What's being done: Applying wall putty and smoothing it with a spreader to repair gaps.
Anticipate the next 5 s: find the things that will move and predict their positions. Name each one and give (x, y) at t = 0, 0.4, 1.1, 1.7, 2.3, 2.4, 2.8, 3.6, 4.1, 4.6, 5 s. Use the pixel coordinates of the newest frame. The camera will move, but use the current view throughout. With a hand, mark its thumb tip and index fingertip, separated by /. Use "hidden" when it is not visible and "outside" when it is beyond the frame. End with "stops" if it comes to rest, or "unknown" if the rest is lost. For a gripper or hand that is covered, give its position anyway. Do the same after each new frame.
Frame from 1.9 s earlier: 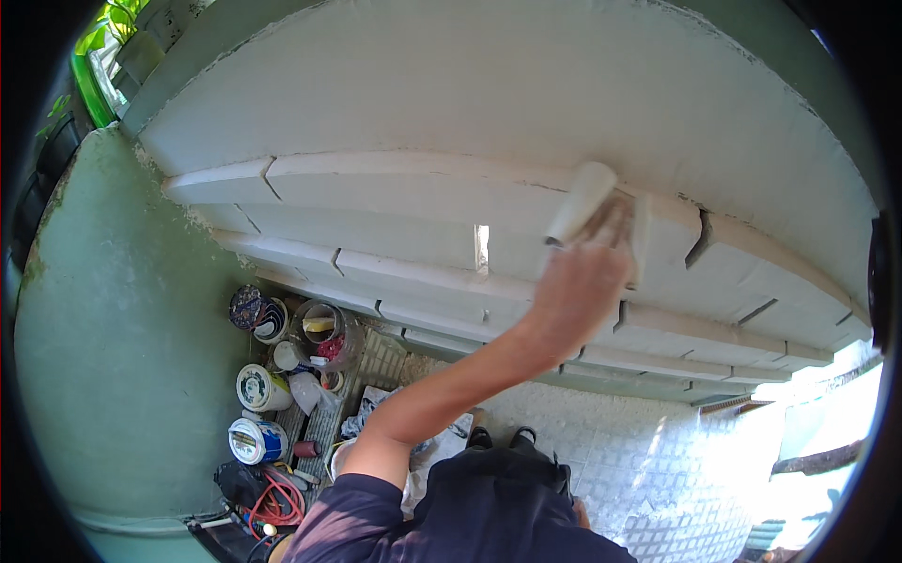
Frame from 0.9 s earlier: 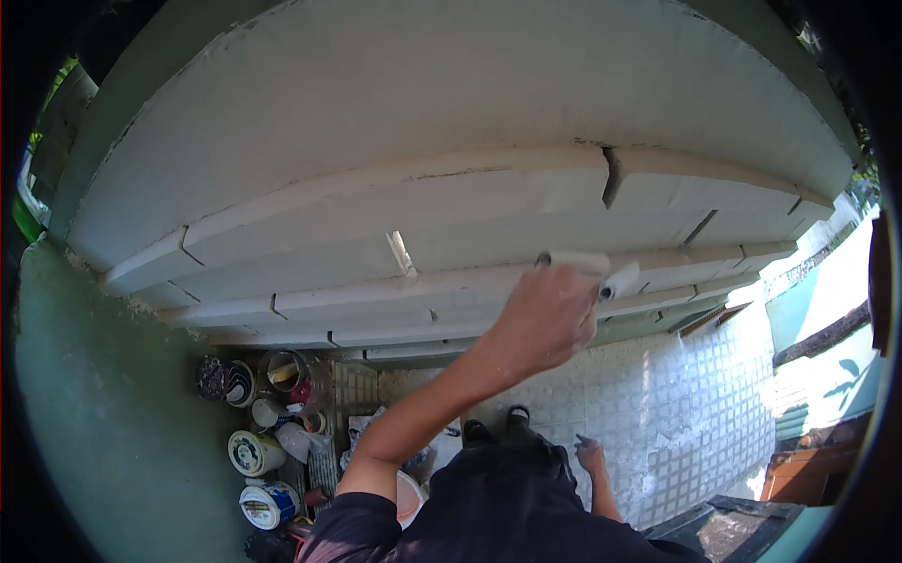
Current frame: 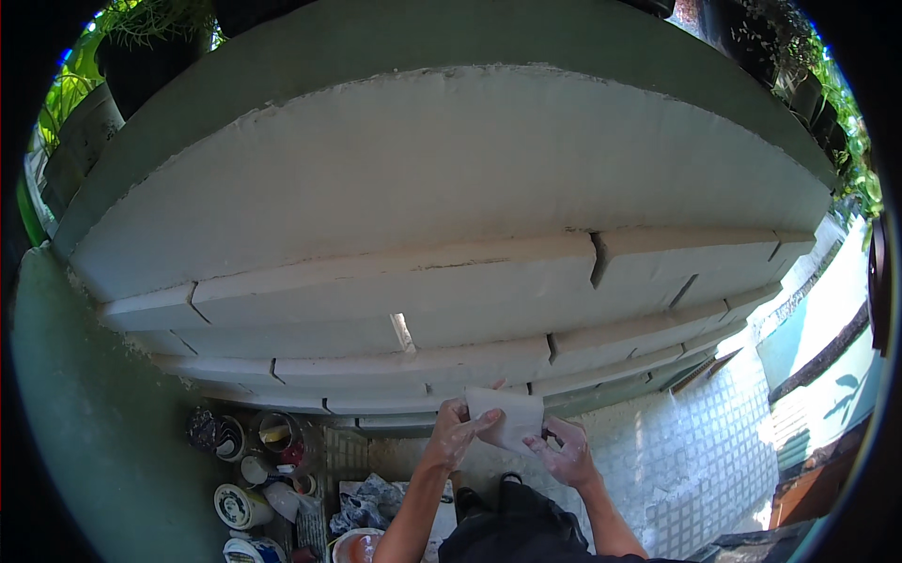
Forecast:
curled white sandpaper sheet: (507, 417) (530, 412) (762, 217) (645, 213) (595, 192) (594, 196) (566, 199) (588, 199) (603, 224) (634, 292) (604, 303)
left hand: (495, 408)/(499, 395) (535, 407)/(530, 366) (487, 461)/(483, 448) (451, 553)/(446, 549) (450, 524)/(448, 521) (453, 530)/(452, 529) (454, 539)/(454, 538) (454, 524)/(455, 524) (453, 515)/(454, 515) (455, 524)/(457, 525) (457, 535)/(457, 534)
right hand: (528, 442)/(536, 436) (534, 434)/(526, 427) (766, 231)/(766, 224) (620, 269)/(611, 228) (604, 236)/(587, 208) (604, 251)/(591, 225) (574, 265)/(552, 227) (571, 263)/(552, 218) (581, 277)/(564, 237) (616, 337)/(620, 308) (594, 331)/(582, 324)

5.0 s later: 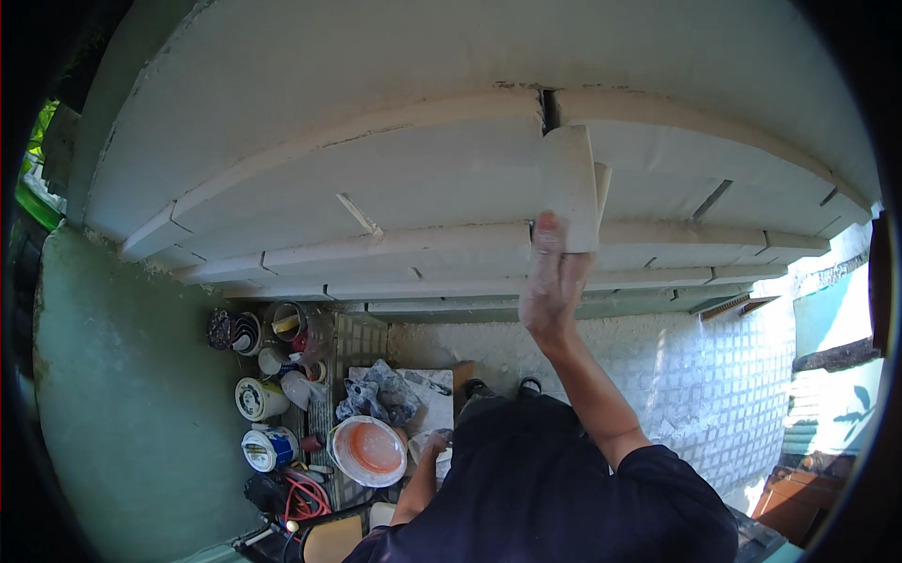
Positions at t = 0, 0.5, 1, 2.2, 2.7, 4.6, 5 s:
curled white sandpaper sheet: (574, 187) (549, 187) (560, 161) (571, 157) (568, 197) (563, 197) (556, 212)
left hand: (450, 431)/(452, 429) (436, 434)/(436, 432) (412, 414)/(415, 413) (418, 409)/(420, 408) stops
right hand: (551, 223)/(544, 211) (484, 207)/(496, 195) (494, 175)/(504, 174) (538, 188)/(535, 187) (537, 218)/(533, 217) (533, 207)/(532, 198) (532, 211)/(527, 205)

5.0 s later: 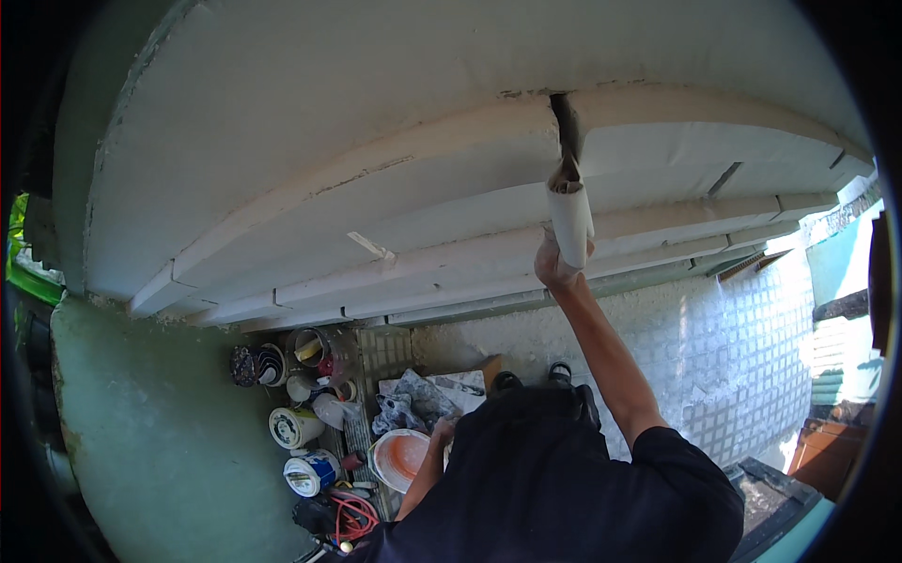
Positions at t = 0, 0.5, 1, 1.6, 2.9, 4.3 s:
curled white sandpaper sheet: (569, 215) (575, 166) (576, 205) (575, 191) (642, 339) (709, 343)
right hand: (543, 217)/(538, 212) (545, 196)/(541, 190) (548, 211)/(551, 208) (548, 209)/(547, 208) (651, 366)/(638, 347) (711, 368)/(704, 358)

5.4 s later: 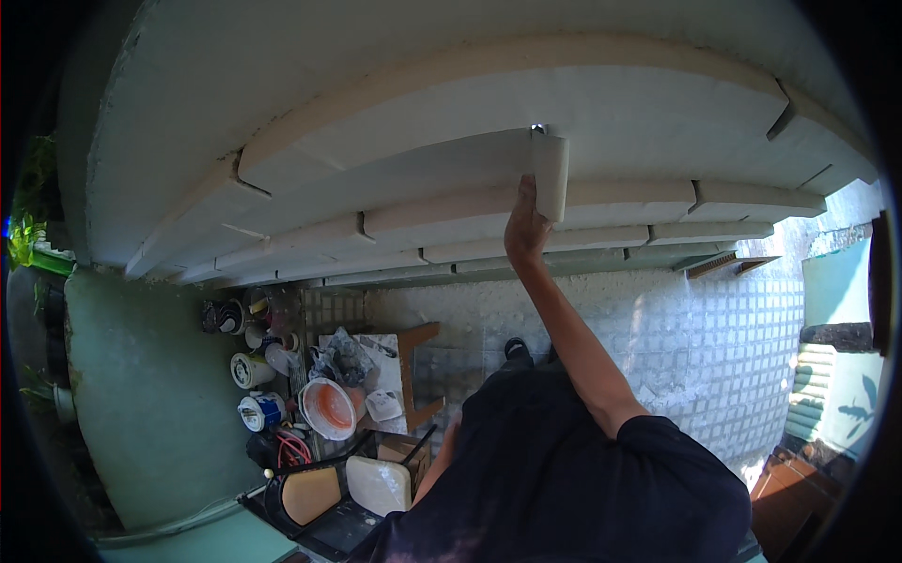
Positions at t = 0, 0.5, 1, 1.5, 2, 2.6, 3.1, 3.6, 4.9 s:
curled white sandpaper sheet: (550, 175) (550, 165) (552, 178) (552, 168) (554, 154) (546, 158) (549, 151) (551, 154) (558, 151)
right hand: (524, 181)/(520, 177) (527, 173)/(522, 182) (532, 179)/(536, 182) (540, 187)/(541, 186) (540, 169)/(535, 183) (542, 179)/(539, 187) (548, 184)/(541, 182) (547, 176)/(549, 179) (539, 163)/(545, 181)

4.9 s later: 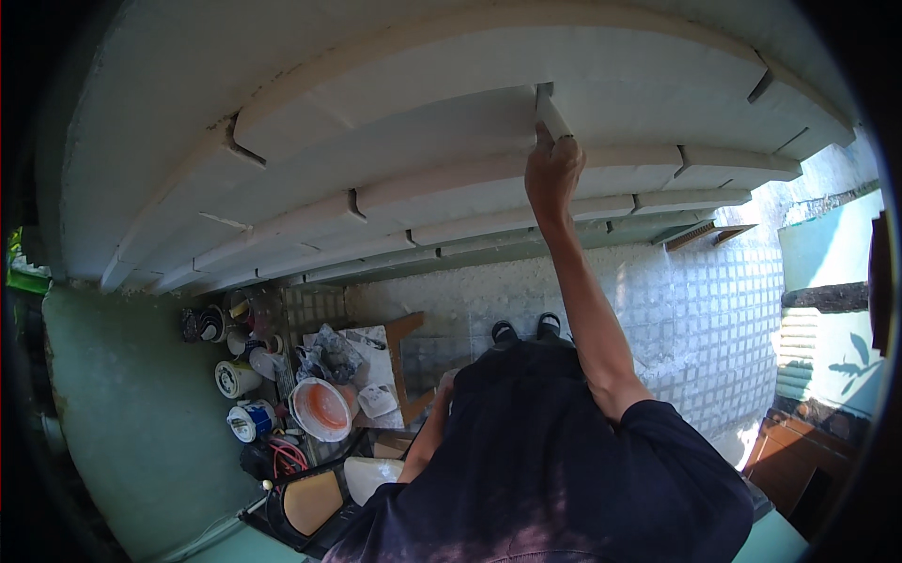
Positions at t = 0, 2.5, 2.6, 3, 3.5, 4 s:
curled white sandpaper sheet: (551, 117) (556, 128) (552, 121) (558, 116) (491, 270) (503, 330)
right hand: (534, 129)/(539, 147) (546, 133)/(545, 153) (546, 129)/(547, 150) (550, 131)/(555, 154) (496, 279)/(485, 265) (514, 348)/(514, 342)

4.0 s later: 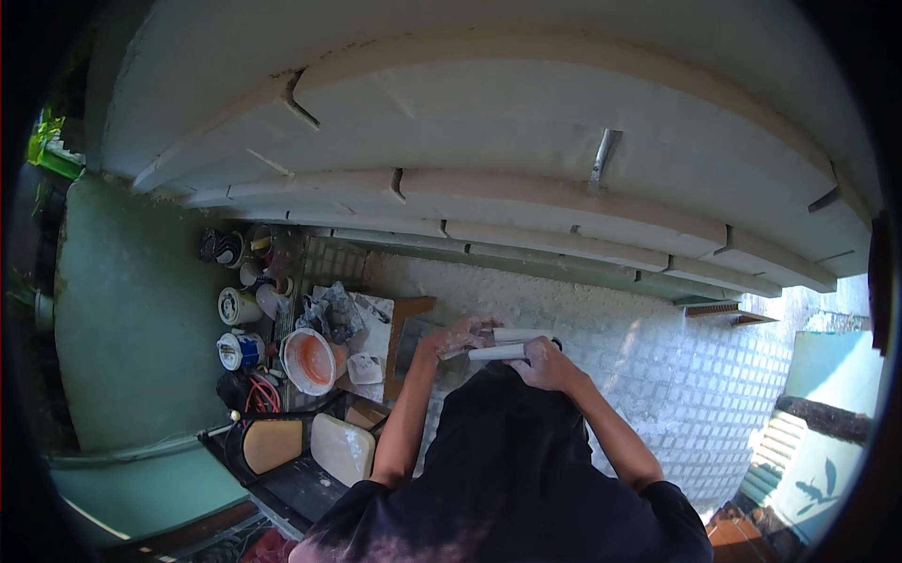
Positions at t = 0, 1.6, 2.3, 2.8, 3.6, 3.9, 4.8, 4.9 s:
curled white sandpaper sheet: (505, 345) (384, 314) (339, 270) (331, 286) (320, 264) (311, 247) (278, 182) (272, 175)
left hand: (491, 347)/(507, 330) (352, 326)/(362, 326) (316, 276)/(321, 282) (313, 287)/(325, 291) (310, 266)/(315, 275) (298, 251)/(304, 262) (342, 344)/(344, 345) (341, 339)/(344, 340)
right hand: (509, 366)/(511, 360) (394, 330)/(383, 327) (353, 295)/(336, 283) (331, 300)/(317, 290) (322, 290)/(323, 275) (303, 259)/(309, 258) (267, 193)/(275, 190) (261, 191)/(268, 188)

